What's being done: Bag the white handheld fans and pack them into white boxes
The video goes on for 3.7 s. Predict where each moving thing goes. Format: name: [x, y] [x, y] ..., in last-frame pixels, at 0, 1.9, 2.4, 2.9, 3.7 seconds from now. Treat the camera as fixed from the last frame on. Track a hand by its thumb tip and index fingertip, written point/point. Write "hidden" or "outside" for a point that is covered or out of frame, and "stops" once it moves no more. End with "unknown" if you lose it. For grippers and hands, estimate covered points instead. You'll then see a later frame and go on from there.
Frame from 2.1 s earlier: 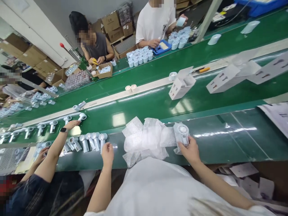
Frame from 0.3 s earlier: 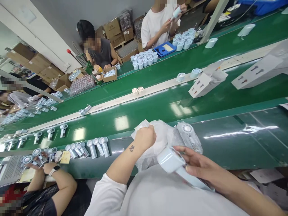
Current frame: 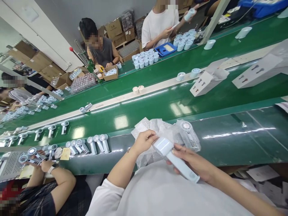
white handheld fan: [175, 158] [205, 129] [204, 131] stops
white handheld fan: [105, 142] [103, 142] [168, 140] [177, 148] [154, 159]
bubble wrap bag: [158, 133] [206, 137] stops
bubble wrap bag: hidden hidden hidden [130, 137] [131, 143]
left hand: [156, 137]/[157, 139] [108, 146]/[106, 147] [160, 144]/[159, 146] [127, 143]/[131, 142] [136, 148]/[138, 147]
right hand: [170, 150]/[166, 144] [198, 132]/[206, 128] [165, 136]/[164, 136] [174, 144]/[171, 142] [155, 158]/[146, 144]

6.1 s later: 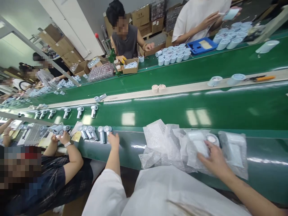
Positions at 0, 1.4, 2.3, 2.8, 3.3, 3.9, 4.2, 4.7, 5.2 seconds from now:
white handheld fan: [108, 131] [181, 153] hidden hidden [179, 155] [178, 175] [189, 168] [207, 155] [225, 141]
white handheld fan: [102, 134] [102, 134] [102, 134] [102, 134] [102, 134] [102, 134] [102, 134] [102, 132] [125, 131]
bubble wrap bag: [155, 135] [155, 134] [161, 135] [159, 136] [156, 137] [178, 167] [189, 162] [207, 153] [226, 144]
left hand: [119, 134]/[118, 132] [146, 130]/[146, 129] [168, 150]/[163, 151] unknown
right hand: [197, 152]/[202, 141] [180, 146]/[176, 147] unknown

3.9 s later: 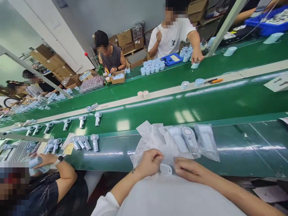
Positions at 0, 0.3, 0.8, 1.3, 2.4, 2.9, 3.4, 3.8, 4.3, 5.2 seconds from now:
white handheld fan: [166, 169] [173, 161] [186, 147] [199, 134] stops
white handheld fan: [95, 142] [95, 142] [95, 140] [117, 135] [156, 146] [160, 151] [165, 155] [170, 159] [172, 159] [184, 167]
bubble wrap bag: [164, 161] [172, 155] [186, 145] [199, 136] stops
bubble wrap bag: hidden hidden hidden hidden [144, 132] [148, 135] [152, 137] [155, 140] [158, 138] [184, 166]
left hand: [159, 157]/[161, 158] [189, 178]/[192, 184] [100, 143]/[97, 142] [120, 136]/[122, 138] [147, 142]/[144, 138] unknown
right hand: [177, 168]/[186, 173] [183, 151]/[178, 155] unknown

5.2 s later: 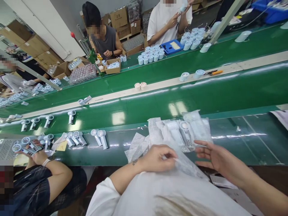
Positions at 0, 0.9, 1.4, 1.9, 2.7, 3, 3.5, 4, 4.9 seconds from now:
white handheld fan: [184, 165] [216, 126] [218, 129] stops
white handheld fan: [103, 139] [124, 133] [169, 141] [159, 151] [170, 157] [171, 158] [173, 162] [180, 162] [229, 145]
bubble wrap bag: [184, 163] [216, 127] [218, 132] stops
bubble wrap bag: [137, 147] [137, 147] [136, 153] [146, 149] [152, 143] [143, 137] [137, 137] [163, 138] [231, 149]
left hand: [176, 163]/[180, 164] [127, 135]/[128, 142] [138, 141]/[141, 139] [146, 143]/[144, 144] [151, 142]/[150, 144] [153, 151]/[156, 150] [160, 150]/[163, 146] [164, 155]/[163, 149] [216, 169]/[217, 165]
right hand: [193, 146]/[186, 145] [191, 124]/[193, 122] [166, 135]/[164, 136] [157, 145]/[152, 144] [165, 151]/[161, 146] [167, 152]/[164, 146] [165, 151]/[169, 152] [184, 158]/[186, 160] [263, 159]/[254, 148]

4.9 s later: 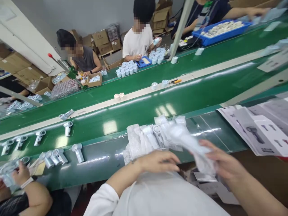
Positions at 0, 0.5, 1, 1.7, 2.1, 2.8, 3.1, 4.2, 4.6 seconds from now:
white handheld fan: [191, 144] [192, 135] [192, 127] stops
white handheld fan: [78, 152] [77, 155] [110, 141] [145, 161] [148, 160] [153, 163] [154, 163] [150, 164] [165, 173]
bubble wrap bag: [193, 147] [193, 138] [193, 130] stops
bubble wrap bag: hidden hidden hidden [133, 140] [133, 145] [132, 137] [131, 134] [128, 149] [164, 171]
left hand: [173, 168]/[174, 164] [84, 159]/[82, 165] [109, 147]/[112, 152] [134, 151]/[134, 153] [130, 150]/[128, 152] [136, 154]/[137, 156] [137, 154]/[140, 155] [138, 158]/[141, 153] [150, 166]/[152, 161]

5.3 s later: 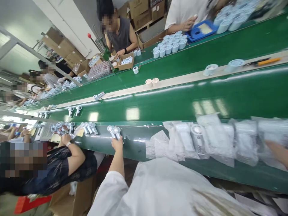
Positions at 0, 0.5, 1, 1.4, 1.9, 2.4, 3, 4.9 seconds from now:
white handheld fan: [251, 158] outside stops
white handheld fan: [117, 133] [162, 134] [186, 152] [171, 146] [171, 143] [166, 139] [174, 163] hidden
bubble wrap bag: [249, 159] outside stops
bubble wrap bag: [161, 144] [161, 143] [161, 141] [151, 125] [146, 117] [156, 127] [158, 135] hidden
left hand: [121, 137]/[118, 138] [161, 140]/[160, 143] [154, 135]/[153, 134] [139, 124]/[138, 121] [158, 122]/[156, 121] [153, 129]/[154, 132] [164, 151]/[168, 152] unknown

